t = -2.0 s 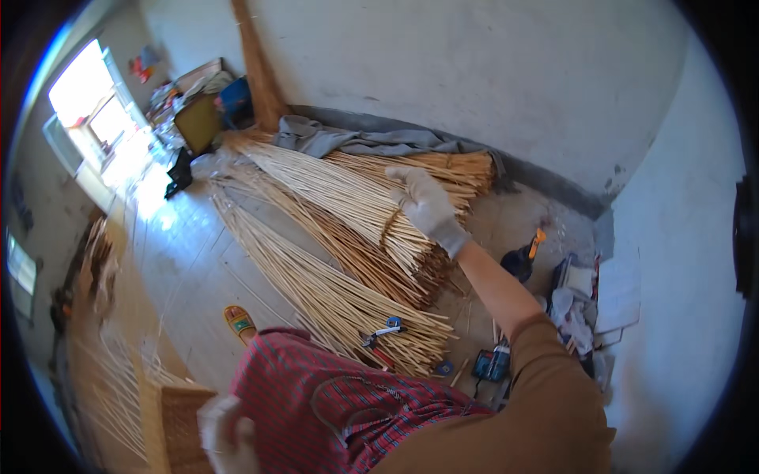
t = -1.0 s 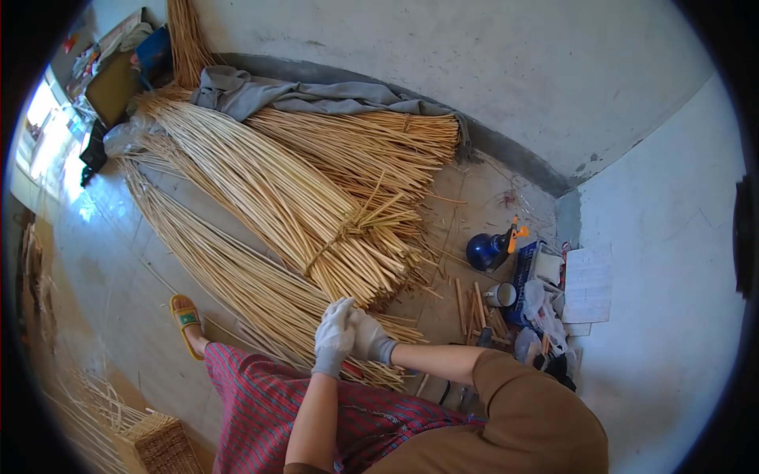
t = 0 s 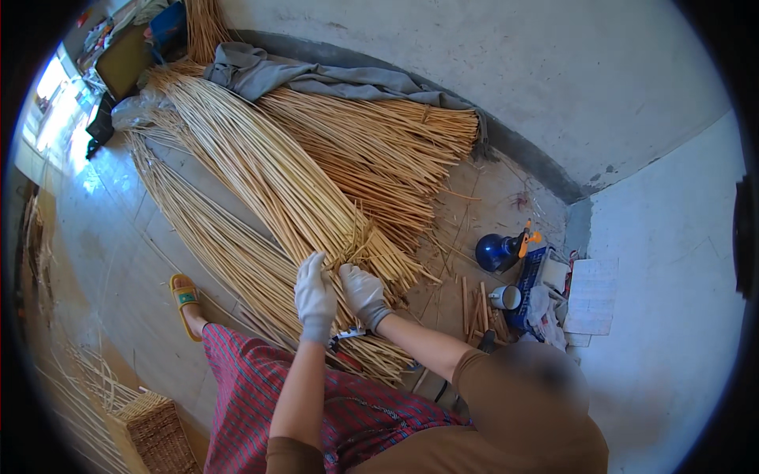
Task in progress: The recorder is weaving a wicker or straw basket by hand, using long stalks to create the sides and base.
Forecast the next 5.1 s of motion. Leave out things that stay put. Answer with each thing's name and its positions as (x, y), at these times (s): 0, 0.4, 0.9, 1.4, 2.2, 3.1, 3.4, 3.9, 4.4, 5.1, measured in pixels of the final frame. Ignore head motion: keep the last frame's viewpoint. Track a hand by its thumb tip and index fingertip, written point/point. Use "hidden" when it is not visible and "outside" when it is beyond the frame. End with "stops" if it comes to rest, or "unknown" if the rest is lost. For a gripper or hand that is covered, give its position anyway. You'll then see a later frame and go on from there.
large bundle of pale stalks: (279, 184) (281, 182) (284, 182) (251, 177) (281, 177) (300, 165) stops
twisted straw rope tie: (353, 243) (361, 235) (357, 234) (310, 208) (377, 239) (388, 236) (391, 220) (392, 230) (390, 234) (395, 310)
left hand: (326, 272)/(323, 257) (344, 281)/(337, 252) (330, 296)/(332, 295) (297, 283)/(308, 274) (365, 280)/(347, 256) (346, 326)/(350, 315) (342, 323)/(345, 314) (346, 324)/(348, 316) (347, 325)/(351, 318) (377, 354)/(379, 339)
right hand: (347, 276)/(349, 273) (396, 275)/(400, 261) (397, 284)/(415, 271) (416, 236)/(434, 244) (417, 280)/(415, 259) (417, 234)/(417, 230) (412, 188)/(407, 176) (405, 224)/(416, 220) (419, 235)/(407, 213) (410, 299)/(414, 289)

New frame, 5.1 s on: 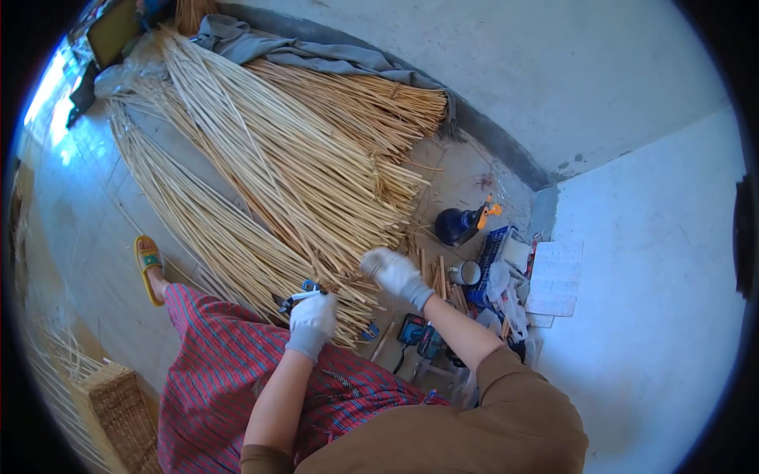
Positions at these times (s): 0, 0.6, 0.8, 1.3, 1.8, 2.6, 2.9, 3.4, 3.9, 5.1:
large bundle of pale stalks: (291, 160) (291, 160) (291, 160) (287, 161) (300, 161) (256, 147) stops
twisted straw rope tie: (350, 275) (360, 287) (407, 271) (457, 272) (467, 309) (568, 330) (419, 312) (82, 228) hidden hidden
unfinished wicker basket: (119, 421) (119, 421) (119, 421) (119, 421) (119, 421) (119, 421) (119, 421) (119, 421) (120, 435) (163, 442)
left hand: (332, 316)/(334, 302) (329, 354)/(330, 339) (333, 355)/(334, 341) (332, 395)/(332, 381) (332, 396)/(332, 382) outside/(288, 380) (436, 360)/(363, 294) unknown
right hand: (364, 265)/(369, 257) (393, 255)/(391, 263) (439, 237)/(425, 248) (510, 202)/(499, 223) (516, 268)/(508, 288) unknown

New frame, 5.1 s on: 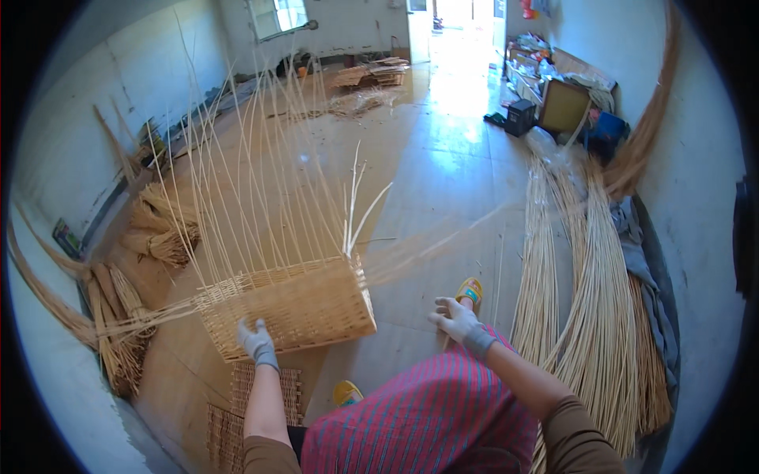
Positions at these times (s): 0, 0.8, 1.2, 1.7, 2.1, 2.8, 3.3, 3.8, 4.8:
unfinished wicker basket: (288, 308) (357, 322) (394, 326) (388, 329) (406, 346) (391, 353) (407, 352) stops
left hand: (260, 320)/(242, 318) (269, 334)/(258, 334) (312, 354)/(297, 344) (311, 357)/(286, 340) (342, 365)/(320, 344) (457, 324)/(457, 309) (456, 320)/(457, 301) (471, 432)/(480, 416) (506, 461)/(509, 459)
right hand: (431, 316)/(438, 304) (503, 286)/(493, 291) (509, 337)/(513, 327) (488, 351)/(501, 332) (490, 351)/(506, 321) (484, 316)/(493, 298) (497, 330)/(502, 318) (593, 458)/(595, 453) (547, 437)/(561, 419)

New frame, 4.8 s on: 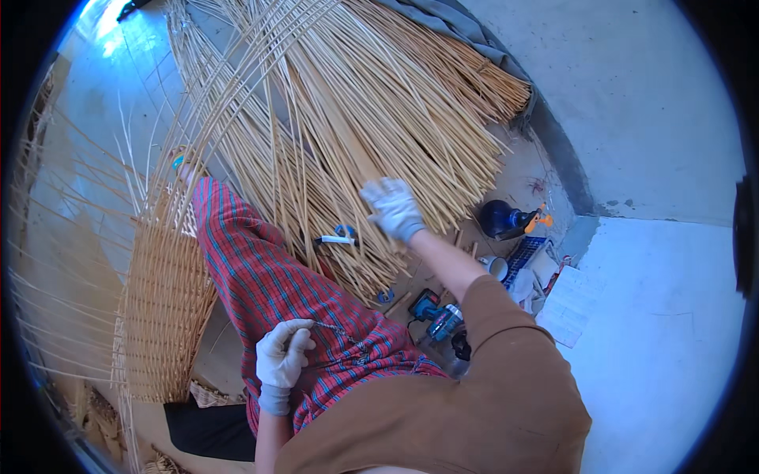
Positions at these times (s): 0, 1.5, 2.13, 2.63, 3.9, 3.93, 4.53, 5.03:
long single weaving stalk: hidden (385, 77) (369, 38) (263, 324) (63, 274) (70, 275) (122, 174) (144, 249)
left hand: (304, 331)/(308, 324) (296, 325)/(301, 321) (302, 323)/(309, 315) (267, 352)/(275, 351) (131, 280)/(144, 281) (131, 281)/(143, 282) (171, 257)/(148, 230) (170, 230)/(153, 231)
right hand: (371, 217)/(366, 189) (438, 151)/(436, 152) (429, 141)/(432, 139) (271, 265)/(244, 236) (68, 249)/(47, 243) (67, 246)/(46, 241) (128, 144)/(125, 138) (127, 312)/(99, 300)

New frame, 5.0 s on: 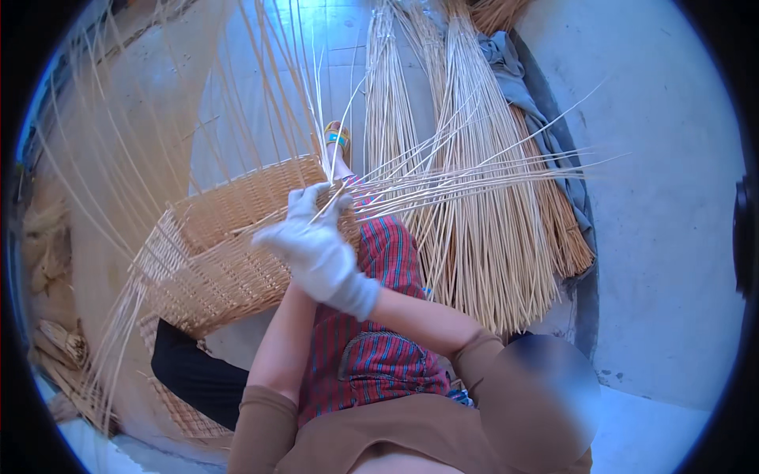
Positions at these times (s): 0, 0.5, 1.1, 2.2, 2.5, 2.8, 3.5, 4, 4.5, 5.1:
long single weaving stalk: (332, 199) (373, 99) (366, 91) (370, 71) (372, 77) (334, 72) (283, 104) (386, 200) (283, 115) (333, 133)
short stalk piece: hidden hidden hidden hidden hidden hidden (392, 257) (388, 330) (372, 332) (372, 332)
left hand: (342, 201)/(323, 187) (343, 193)/(328, 161) (339, 197)/(322, 157) (325, 105)/(299, 71) (289, 198)/(286, 173) (299, 213)/(300, 188) (278, 137)/(274, 128) (380, 327)/(373, 321) (279, 249)/(266, 209) (324, 221)/(320, 185)
right hand: (289, 233)/(275, 199) (367, 175)/(380, 141) (401, 100)/(405, 95) (326, 175)/(333, 172) (319, 175)/(332, 156) (344, 136)/(336, 139) (396, 244)/(399, 234) (274, 215)/(278, 210) (284, 171)/(289, 148) (340, 140)/(343, 118)

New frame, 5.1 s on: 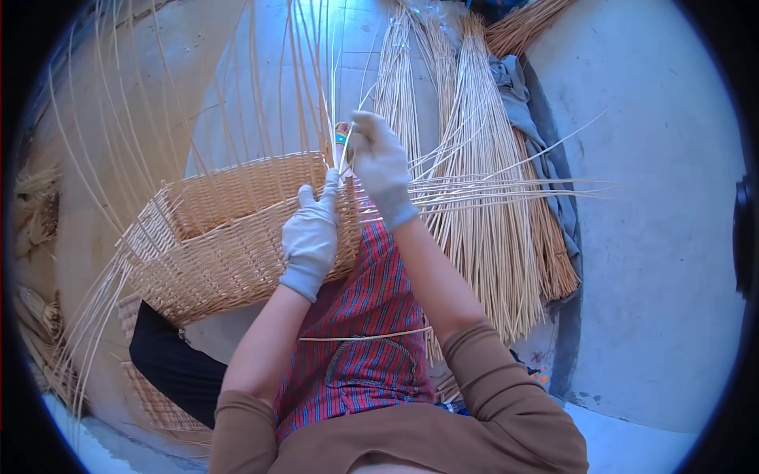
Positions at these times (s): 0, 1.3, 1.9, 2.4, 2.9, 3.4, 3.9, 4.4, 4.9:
unfinished wicker basket: (243, 237) (278, 247) stops
long single weaving stalk: (351, 130) (442, 68) hidden hidden hidden hidden hidden hidden hidden
short stalk piece: (365, 338) (366, 335) (366, 322) hidden hidden hidden hidden hidden hidden
left hand: (329, 218)/(329, 181) (339, 340)/(342, 311) (390, 340)/(393, 337) (229, 301)/(229, 291) (302, 310)/(301, 304) (260, 329)/(258, 322) (211, 388)/(206, 379) (179, 360)/(173, 352) (187, 307)/(182, 293)
right hand: (358, 138)/(364, 117) (525, 100)/(522, 98) (434, 311)/(433, 302) (437, 339)/(435, 336) (425, 451)/(422, 453) outside outside (420, 390)/(422, 383) (462, 315)/(472, 306)

